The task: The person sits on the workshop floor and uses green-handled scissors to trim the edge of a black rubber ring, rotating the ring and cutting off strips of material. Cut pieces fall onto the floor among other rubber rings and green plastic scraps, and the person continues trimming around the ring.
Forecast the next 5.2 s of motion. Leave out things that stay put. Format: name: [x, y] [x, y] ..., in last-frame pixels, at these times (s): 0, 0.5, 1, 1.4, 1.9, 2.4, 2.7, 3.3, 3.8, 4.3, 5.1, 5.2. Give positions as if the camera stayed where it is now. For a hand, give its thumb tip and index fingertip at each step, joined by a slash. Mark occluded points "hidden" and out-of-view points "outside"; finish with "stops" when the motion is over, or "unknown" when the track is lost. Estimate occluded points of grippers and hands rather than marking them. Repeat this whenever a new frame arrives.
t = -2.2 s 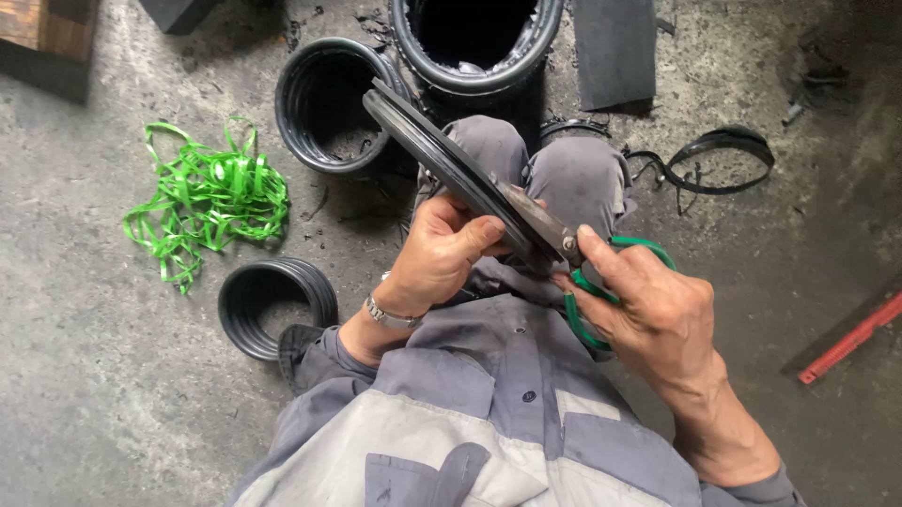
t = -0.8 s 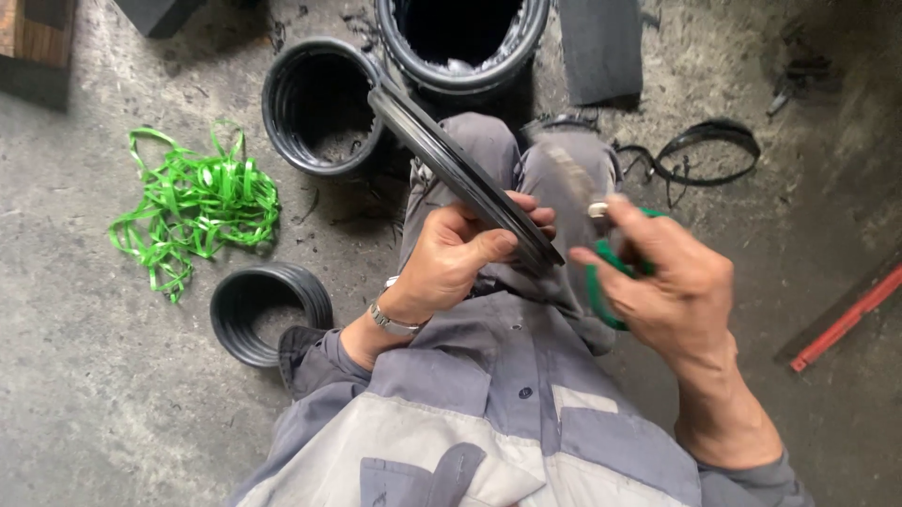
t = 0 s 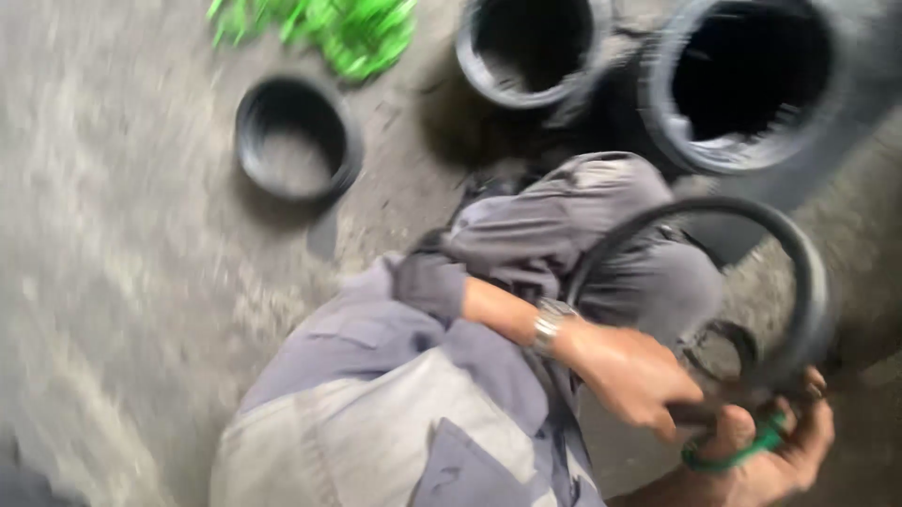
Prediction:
black rubber ring: [698, 310] [697, 310] [697, 311] [696, 311] [769, 351] [704, 292] [746, 296] [745, 221] [745, 223] [731, 229] stops
green-handled scissors: [754, 430] [771, 424] [788, 419] [802, 415] [851, 437] [740, 418] [712, 391] [684, 352] [721, 391] [684, 373] stops
left hand: [671, 444]/[680, 414] [724, 251]/[745, 180] [699, 181]/[730, 197] [613, 218]/[693, 269] [685, 364]/[695, 344] [669, 183]/[740, 172] [835, 222]/[887, 203] [707, 178]/[742, 162] [705, 213]/[743, 164] [685, 235]/[714, 180] [682, 254]/[713, 199] [684, 259]/[714, 204]

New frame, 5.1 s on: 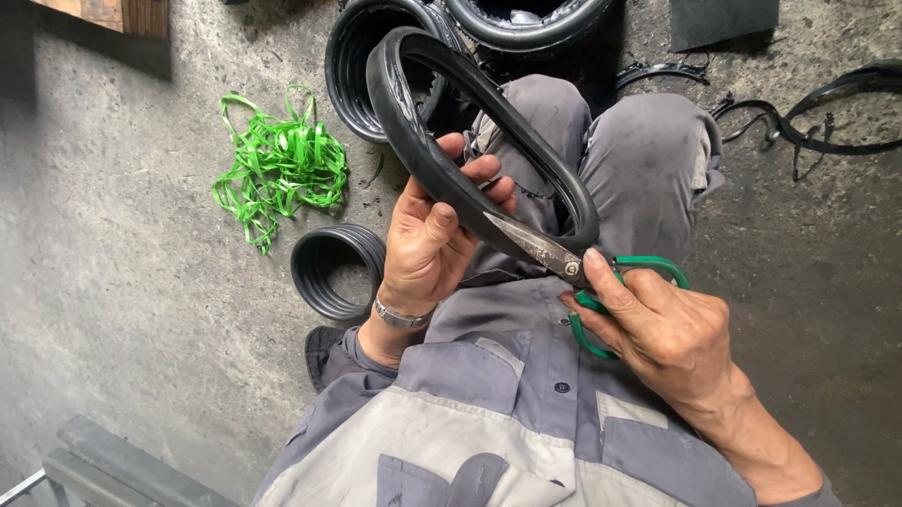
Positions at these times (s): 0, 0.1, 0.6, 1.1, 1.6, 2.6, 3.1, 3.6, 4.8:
black rubber ring: [482, 148] [483, 147] [496, 148] [498, 152] [501, 149] [511, 149] [515, 149] [516, 153] [449, 138]
green-handled scissors: [576, 270] [579, 271] [601, 265] [600, 278] [601, 276] [605, 269] [606, 269] [607, 264] [589, 272]
left hand: [447, 207]/[453, 140] [452, 209]/[459, 142] [482, 220]/[492, 152] [474, 213]/[482, 150] [484, 218]/[495, 156] [517, 227]/[527, 164] [536, 239]/[545, 175] [549, 248]/[559, 185] [407, 183]/[432, 129]
right hand: [573, 312]/[588, 255] [577, 309]/[591, 255] [596, 306]/[616, 249] [597, 319]/[613, 258] [599, 318]/[614, 258] [603, 309]/[619, 253] [603, 307]/[620, 255] [602, 307]/[619, 248] [596, 308]/[604, 251]

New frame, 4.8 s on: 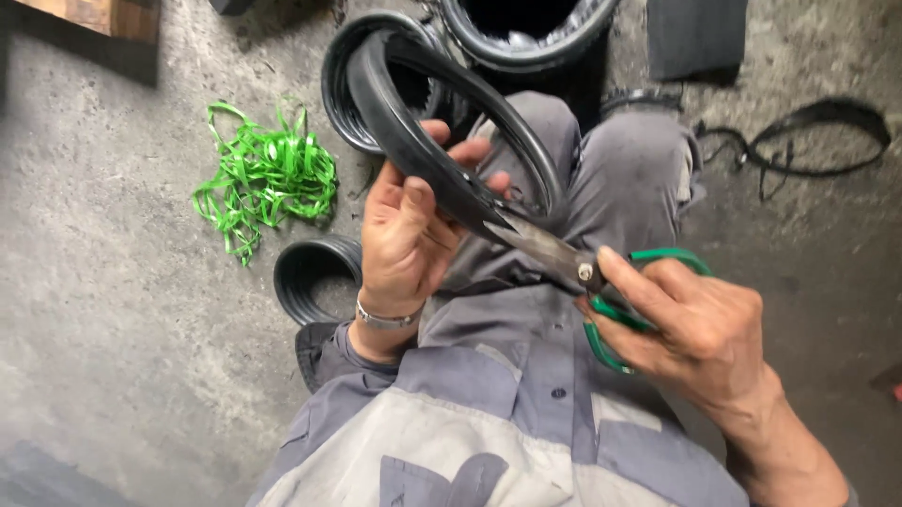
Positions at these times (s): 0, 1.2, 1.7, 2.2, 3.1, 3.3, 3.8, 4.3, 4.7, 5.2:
black rubber ring: [455, 141] [471, 139] [479, 142] [490, 144] [493, 143] [485, 151] [444, 163] [455, 156] [459, 153] [479, 160]
green-handled scissors: [589, 275] [590, 272] [592, 270] [599, 265] [596, 256] [609, 266] [593, 269] [584, 267] stops
left hand: [414, 183]/[438, 132] [447, 201]/[466, 154] [473, 214]/[491, 167] [504, 225]/[522, 178] [542, 238]/[555, 195] [505, 216]/[527, 155] [428, 185]/[450, 138] [415, 186]/[443, 146] [436, 200]/[454, 155] [497, 236]/[510, 195]

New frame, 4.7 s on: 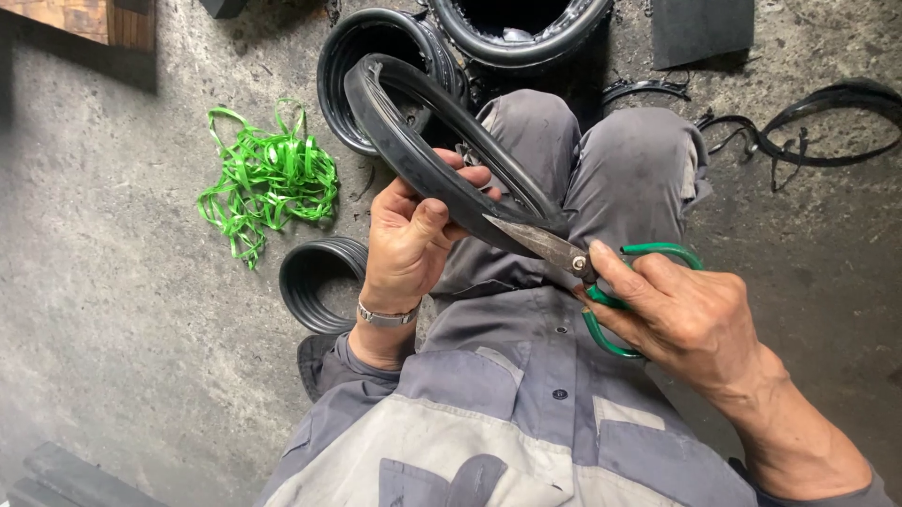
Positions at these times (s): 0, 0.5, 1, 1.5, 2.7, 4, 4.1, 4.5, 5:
black rubber ring: [457, 155] [477, 162] [472, 160] [486, 170] [504, 183] [479, 170] [479, 173] [486, 178] [505, 185]
green-handled scissors: [584, 265] [582, 259] [609, 274] [608, 277] [609, 269] [600, 281] [600, 281] [601, 277] [601, 269]
left hand: [434, 202]/[452, 158] [496, 236]/[508, 195] [473, 225]/[501, 180] [522, 255]/[537, 211] [587, 292]/[604, 260] [435, 210]/[463, 174] [440, 215]/[466, 177] [464, 222]/[482, 184] [530, 258]/[540, 222]
right hand: [593, 304]/[595, 242] [588, 300]/[592, 237] [614, 314]/[621, 253] [621, 327]/[614, 271] [621, 320]/[620, 258] [617, 322]/[613, 260] [617, 323]/[613, 261] [617, 323]/[612, 257] [616, 318]/[613, 250]

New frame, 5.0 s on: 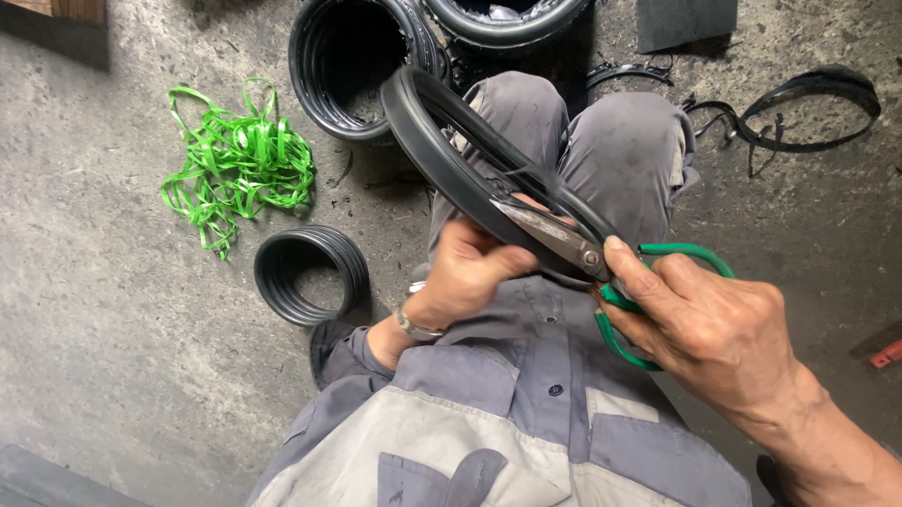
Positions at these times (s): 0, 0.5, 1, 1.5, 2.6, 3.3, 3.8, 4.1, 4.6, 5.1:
black rubber ring: [496, 175] [491, 173] [501, 175] [508, 176] [494, 197] [456, 159] [464, 161] [476, 160] [482, 157] [485, 159]
green-handled scissors: [596, 262] [637, 260] [605, 269] [601, 268] [572, 226] [583, 263] [573, 262] [577, 260] [598, 259] [582, 258]
left hand: [523, 251]/[532, 213] [496, 240]/[504, 188] [506, 242]/[517, 191] [530, 255]/[536, 202] [547, 284]/[556, 234] [421, 208]/[443, 159] [441, 219]/[457, 169] [480, 235]/[490, 184] [478, 230]/[491, 176] [490, 236]/[502, 186]
right hand: [611, 311]/[610, 243] [638, 298]/[661, 227] [614, 315]/[621, 249] [611, 311]/[615, 250] [578, 288]/[584, 211] [581, 302]/[595, 240] [580, 303]/[584, 240] [587, 302]/[587, 238] [596, 298]/[616, 230] [588, 297]/[594, 236]

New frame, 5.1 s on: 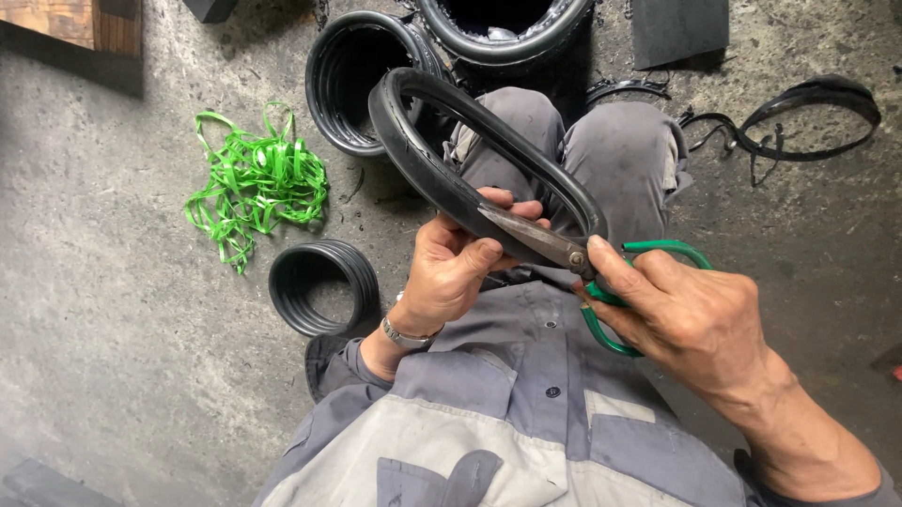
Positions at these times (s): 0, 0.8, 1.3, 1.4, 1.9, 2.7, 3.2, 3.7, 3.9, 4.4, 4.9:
black rubber ring: [488, 169] [507, 178] [511, 178] [512, 176] [515, 179] [509, 178] [515, 177] [516, 181] [519, 185] [526, 190] [529, 190]
green-handled scissors: [582, 262] [617, 273] [606, 280] [609, 279] [601, 275] [623, 277] [621, 271] [632, 276] [631, 285] [623, 281] [621, 279]
left hand: [493, 242]/[505, 194] [470, 220]/[486, 172] [475, 224]/[490, 181] [477, 224]/[492, 181] [492, 235]/[502, 190] [477, 221]/[498, 177] [471, 217]/[494, 175] [495, 230]/[514, 183] [502, 239]/[522, 192] [516, 251]/[532, 204] [535, 259]/[551, 211]
right hand: [590, 300]/[592, 240] [613, 315]/[630, 249] [617, 318]/[619, 263] [619, 317]/[621, 263] [611, 314]/[609, 259] [621, 320]/[640, 245] [631, 306]/[633, 253] [630, 318]/[648, 248] [637, 331]/[645, 265] [634, 328]/[639, 262] [636, 324]/[635, 261]

